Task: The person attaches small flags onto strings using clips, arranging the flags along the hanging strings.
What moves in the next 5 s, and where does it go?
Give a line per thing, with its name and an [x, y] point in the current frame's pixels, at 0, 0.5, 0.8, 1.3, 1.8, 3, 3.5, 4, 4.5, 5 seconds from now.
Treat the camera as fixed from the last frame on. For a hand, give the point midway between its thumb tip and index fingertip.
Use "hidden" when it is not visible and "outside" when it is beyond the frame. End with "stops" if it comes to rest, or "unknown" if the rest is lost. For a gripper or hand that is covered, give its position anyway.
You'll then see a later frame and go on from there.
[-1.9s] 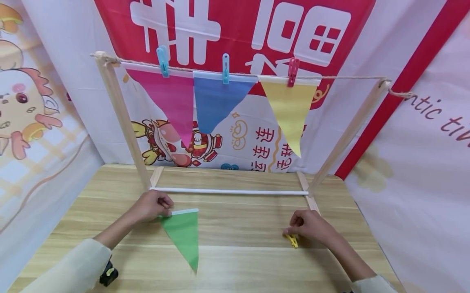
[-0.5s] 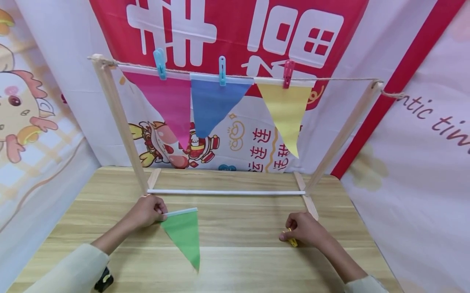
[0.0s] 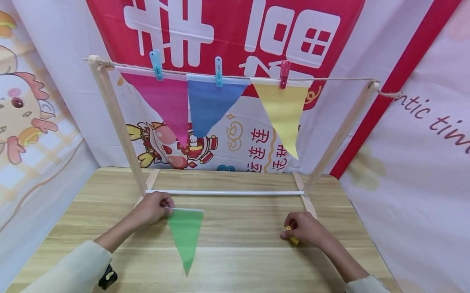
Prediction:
green triangular flag: [186, 232] [198, 229] [210, 221] [224, 213] [234, 205] [253, 190] [260, 187] [270, 179] [282, 169] [285, 166]
yellow clothespin: [292, 236] [293, 233] [292, 226] [293, 213] [296, 196] [305, 169] [309, 159] [310, 148] [314, 135] [322, 124]
left hand: [170, 210] [180, 206] [188, 202] [200, 194] [210, 185] [227, 170] [234, 167] [242, 160] [252, 148] [257, 139]
right hand: [279, 231] [280, 229] [280, 222] [282, 208] [284, 192] [293, 166] [296, 157] [297, 144] [303, 130] [312, 117]

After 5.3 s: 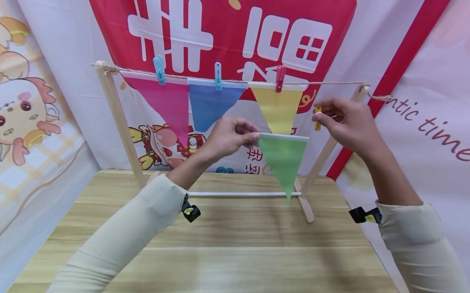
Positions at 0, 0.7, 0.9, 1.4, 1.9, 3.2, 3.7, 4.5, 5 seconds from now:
green triangular flag: [285, 159] [294, 144] [298, 142] [305, 133] [313, 125] [332, 115] [329, 109] [331, 108] [333, 109]
yellow clothespin: [318, 118] [321, 104] [321, 103] [324, 93] [330, 81] [337, 69] [335, 72] [335, 78] [335, 79]
left hand: [256, 135] [265, 123] [268, 119] [276, 109] [285, 102] [301, 91] [300, 88] [305, 85] [308, 85]
right hand: [309, 112] [312, 96] [313, 93] [318, 84] [325, 68] [334, 53] [332, 55] [331, 59] [330, 62]

